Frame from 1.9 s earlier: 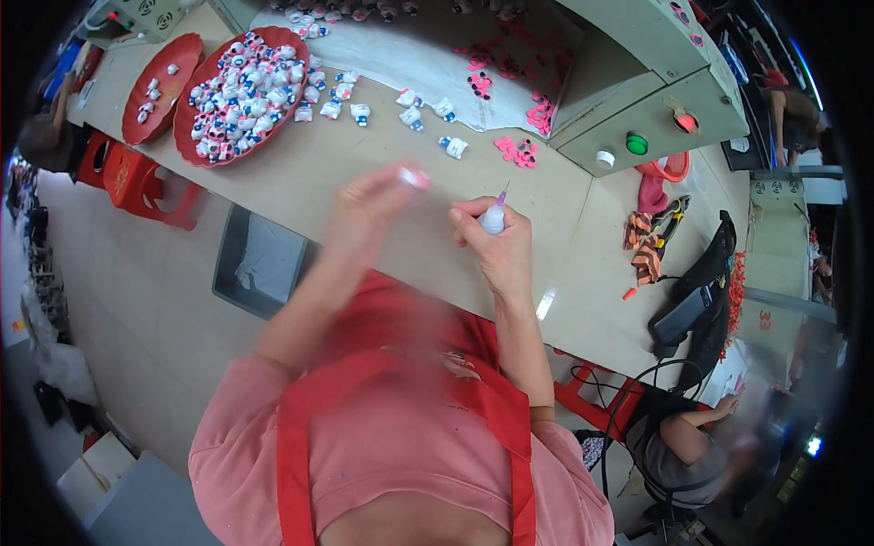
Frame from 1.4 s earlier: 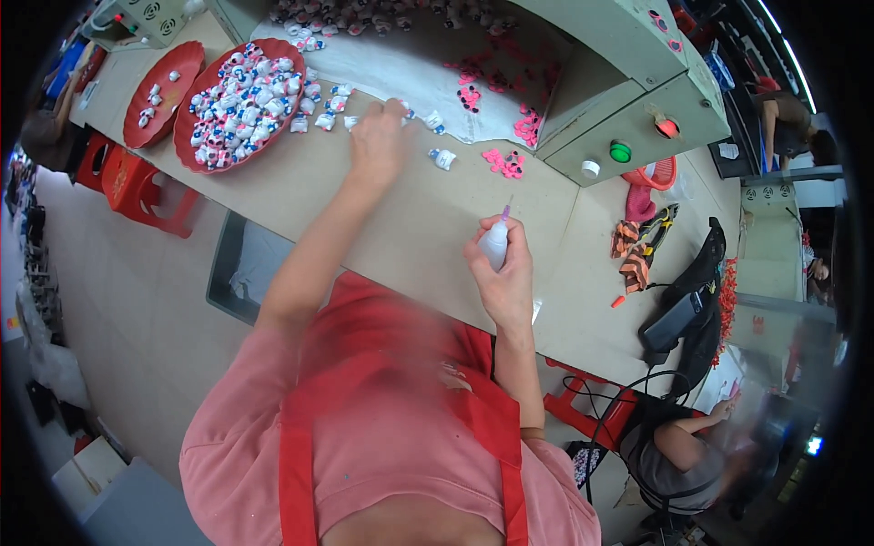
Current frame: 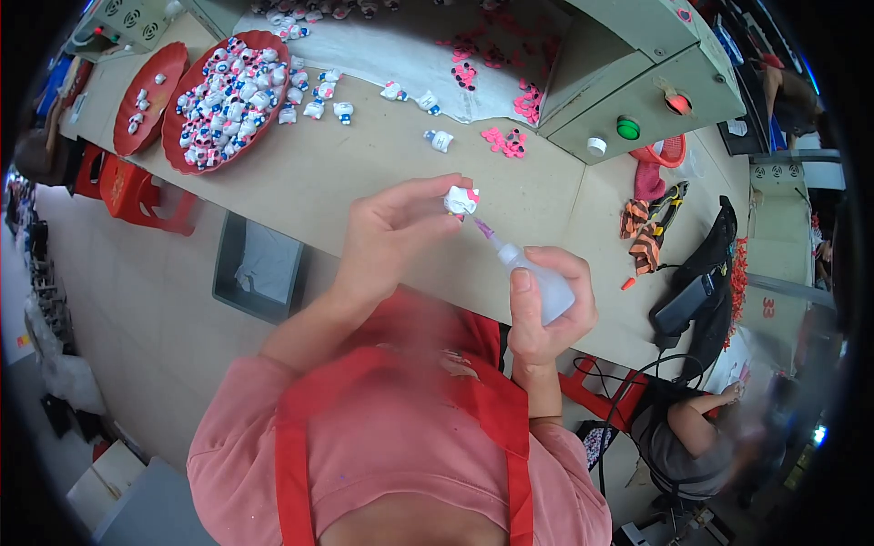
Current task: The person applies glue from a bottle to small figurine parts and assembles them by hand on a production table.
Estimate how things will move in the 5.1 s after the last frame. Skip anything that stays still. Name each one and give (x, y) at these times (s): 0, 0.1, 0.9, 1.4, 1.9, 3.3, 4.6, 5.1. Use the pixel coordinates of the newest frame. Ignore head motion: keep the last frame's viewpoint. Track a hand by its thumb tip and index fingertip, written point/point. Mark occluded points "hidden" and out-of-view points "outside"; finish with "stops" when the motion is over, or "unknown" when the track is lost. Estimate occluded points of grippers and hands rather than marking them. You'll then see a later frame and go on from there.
glue bottle with purple needle tip: (542, 287) (544, 288) (543, 288) (512, 137) (506, 206) (513, 232) (495, 223) (543, 264)
small white cat figurine: (460, 201) (464, 202) (461, 209) (423, 190) (431, 196) (458, 210) hidden hidden
small white cat figurine: (343, 112) (343, 112) (343, 112) (343, 112) (343, 112) (343, 112) (326, 83) (455, 194)
left hand: (449, 222)/(455, 175) (451, 222)/(457, 178) (450, 229)/(456, 184) (415, 212)/(420, 174) (423, 211)/(427, 179) (452, 221)/(463, 196) (339, 113)/(333, 102) (444, 212)/(448, 167)
right hand: (515, 272)/(533, 254) (521, 273)/(538, 255) (521, 273)/(534, 256) (500, 142)/(514, 137) (498, 204)/(502, 194) (469, 226)/(476, 213) (463, 223)/(472, 203) (523, 257)/(543, 231)

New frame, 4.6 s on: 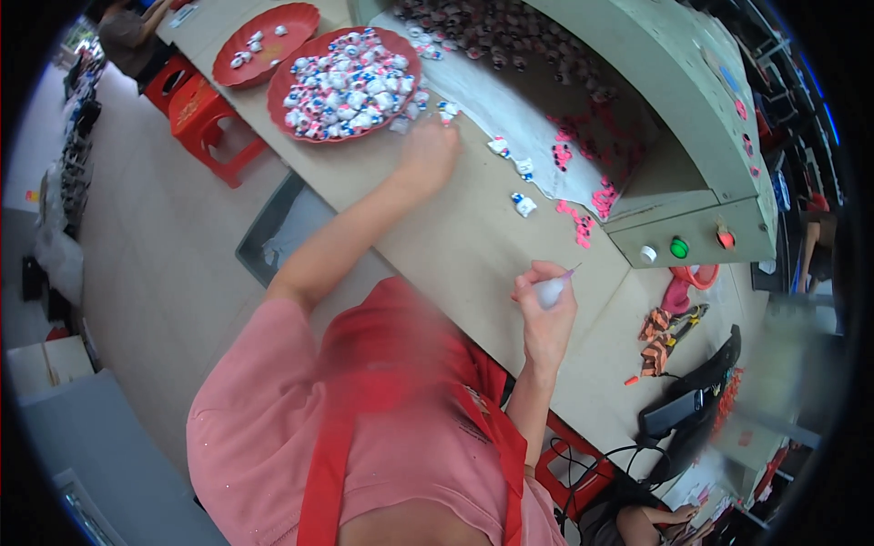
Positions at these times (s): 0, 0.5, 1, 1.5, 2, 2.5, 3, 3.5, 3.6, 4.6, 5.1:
glue bottle with purple needle tip: (549, 291) (586, 335) (581, 349) (583, 354) (585, 356) (596, 256) (576, 302) (571, 305) (569, 305) (545, 275) (567, 294)
small white cat figurine: (447, 111) (538, 255) (540, 264) (540, 265) (541, 264) (520, 252) (538, 263) (538, 268) (537, 268) hidden hidden
small white cat figurine: (498, 146) (498, 146) (498, 146) (498, 146) (498, 146) (498, 146) (498, 146) (498, 146) (498, 146) (498, 146) (530, 212)
left hand: (448, 142)/(446, 130) (522, 266)/(535, 230) (524, 280)/(541, 244) (525, 275)/(540, 244) (523, 272)/(540, 244) (506, 262)/(518, 234) (523, 277)/(538, 245) (523, 275)/(539, 252) (524, 274)/(540, 253) (414, 88)/(411, 72) (528, 225)/(536, 198)
right hand: (523, 280)/(535, 267) (573, 324)/(593, 309) (569, 331)/(585, 323) (570, 334)/(586, 327) (574, 336)/(588, 329) (581, 255)/(590, 251) (541, 280)/(544, 280) (538, 282)/(545, 275) (535, 283)/(543, 275) (513, 256)/(516, 257) (555, 296)/(577, 281)

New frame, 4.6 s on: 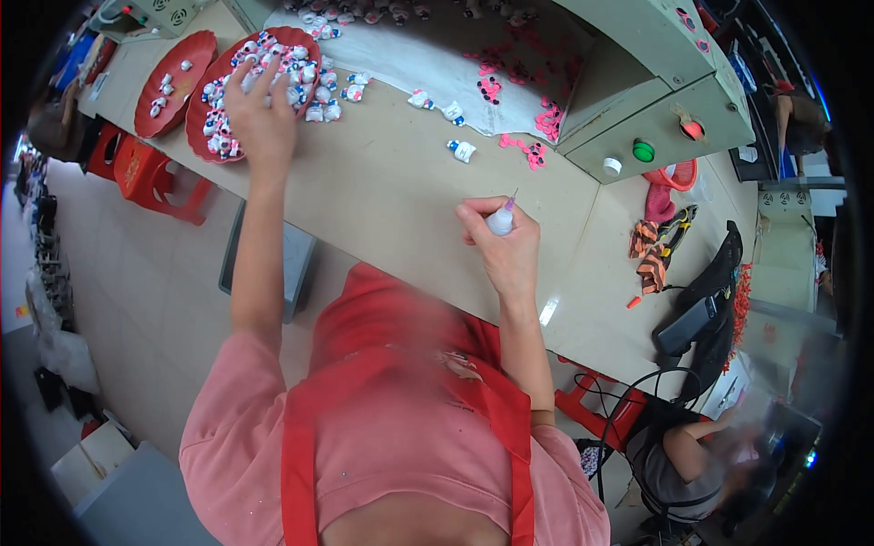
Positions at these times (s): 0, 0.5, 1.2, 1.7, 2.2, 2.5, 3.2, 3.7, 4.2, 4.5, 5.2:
glue bottle with purple needle tip: (501, 220) (527, 235) (558, 289) (557, 293) (558, 294) (564, 295) (541, 211) (537, 183) (541, 240) (542, 246) (535, 246)
small white cat figurine: (421, 100) (466, 158) (487, 204) (485, 209) (490, 213) (494, 214) (471, 205) (476, 212) (484, 212) stops
left hand: (306, 77)/(299, 62) (462, 174)/(464, 143) (477, 227)/(481, 186) (476, 231)/(482, 188) (477, 236)/(484, 194) (479, 232)/(489, 194) (460, 224)/(469, 190) (465, 228)/(471, 195) (473, 231)/(479, 193) (479, 237)/(488, 202) (478, 227)/(489, 203)
right hand: (459, 210)/(465, 210) (513, 240)/(534, 217) (539, 274)/(556, 257) (536, 278)/(552, 262) (538, 278)/(554, 262) (547, 280)/(561, 266) (531, 206)/(537, 193) (532, 182)/(540, 173) (497, 228)/(502, 224) (499, 231)/(509, 227) (495, 233)/(500, 221)

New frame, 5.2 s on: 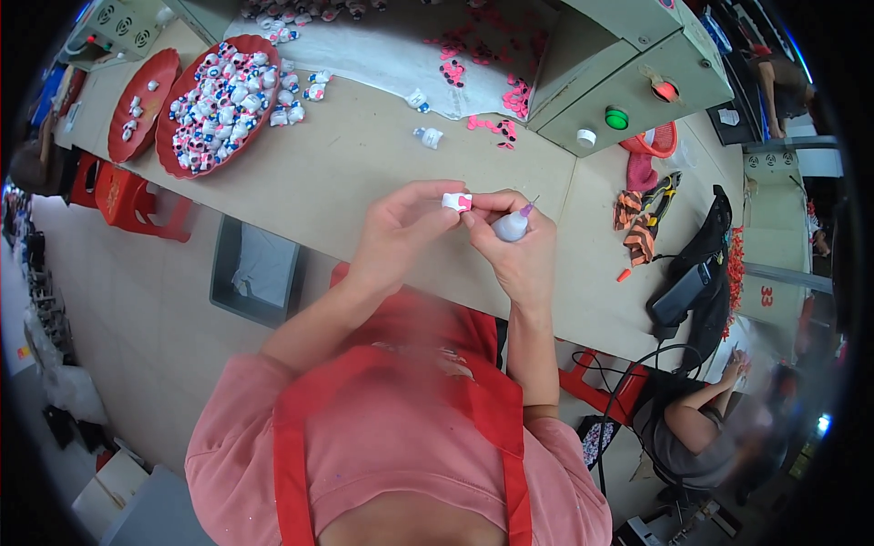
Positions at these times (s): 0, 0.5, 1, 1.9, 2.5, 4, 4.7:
glue bottle with purple needle tip: (511, 227) (494, 215) (476, 208) (522, 255) (529, 264) (533, 286) (502, 269)
tiny pink sunglasses: (464, 203) (446, 203) hidden hidden hidden hidden hidden
bunch of white cat figurines: hidden hidden outside (334, 6) (365, 13) (388, 51) (325, 57)
left hand: (449, 213)/(458, 187) (425, 205)/(436, 186) (310, 119)/(299, 81) outside outside (449, 20)/(440, 9) (416, 42)/(402, 42)
right hand: (467, 217)/(473, 204) (445, 209)/(450, 207) (438, 199)/(442, 201) (495, 241)/(497, 242) (500, 246)/(502, 247) (506, 268)/(507, 262) (489, 260)/(492, 254)

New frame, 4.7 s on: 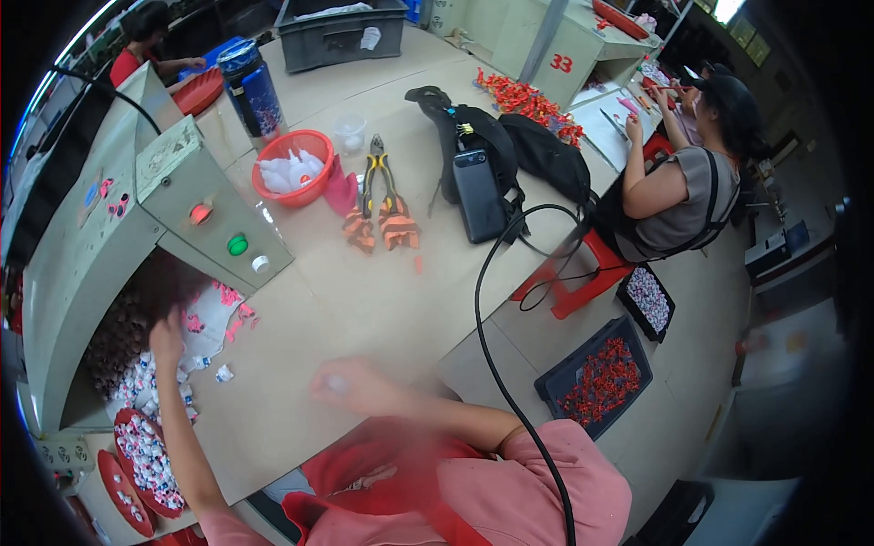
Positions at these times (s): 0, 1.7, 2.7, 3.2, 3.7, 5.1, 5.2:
glue bottle with purple needle tip: (335, 386) (307, 369) (312, 383) (308, 408) (313, 401) (320, 403) (320, 403)
bunch of white cat figurines: (157, 375) (168, 391) stops
left hand: (175, 314)/(174, 318) (246, 400)/(241, 386) (250, 411)/(231, 384) (254, 417)/(229, 390) (257, 418)/(233, 389) (260, 425)/(244, 393) (259, 425)/(243, 394)
right hand: (318, 395)/(320, 387) (303, 390)/(288, 367) (305, 394)/(298, 359) (293, 419)/(291, 385) (301, 407)/(292, 385) (308, 409)/(296, 392) (308, 409)/(296, 392)

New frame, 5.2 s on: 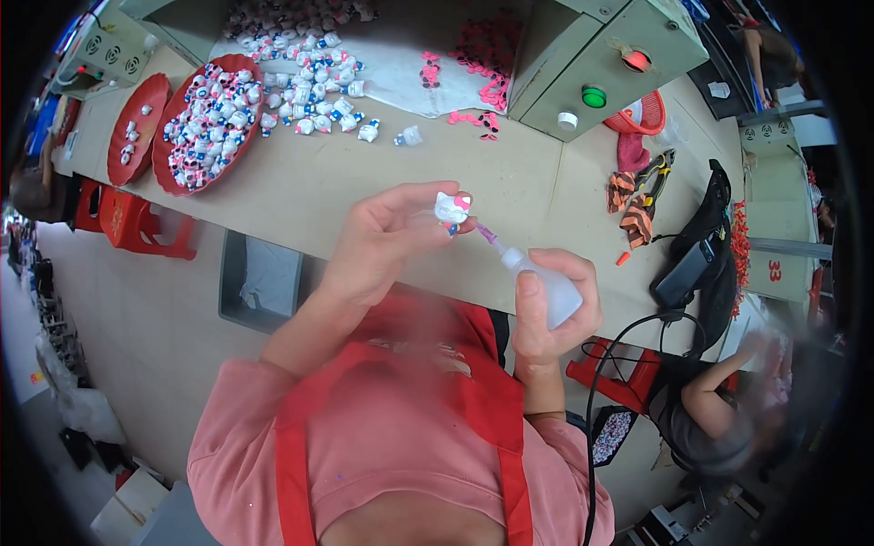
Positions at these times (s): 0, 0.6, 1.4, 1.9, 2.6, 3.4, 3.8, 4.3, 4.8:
glue bottle with purple needle tip: (548, 289) (514, 169) (535, 198) (513, 220) (483, 230) (516, 236) (509, 233) (476, 207) (499, 218)
small white cat figurine: (453, 210) (432, 203) (430, 196) (444, 202) (452, 237) (461, 212) (459, 214) hidden hidden
small white cat figurine: (408, 136) (408, 136) (408, 136) (408, 136) (408, 136) (408, 136) (408, 136) (408, 136) (421, 150)
tiny pink sunglasses: hidden hidden (479, 194) (446, 213) (460, 244) (471, 213) (467, 217) hidden hidden
left hand: (445, 232)/(453, 186) (424, 220)/(429, 184) (429, 217)/(429, 178) (437, 221)/(439, 182) (450, 248)/(457, 224) (450, 225)/(461, 195) (444, 221)/(455, 196) (247, 119)/(245, 105) (404, 156)/(413, 135)
right hand: (523, 277)/(538, 257) (493, 176)/(496, 164) (489, 197)/(492, 190) (463, 215)/(467, 214) (473, 235)/(471, 224) (470, 227)/(476, 213) (463, 225)/(469, 213) (435, 202)/(437, 201) (486, 229)/(500, 202)

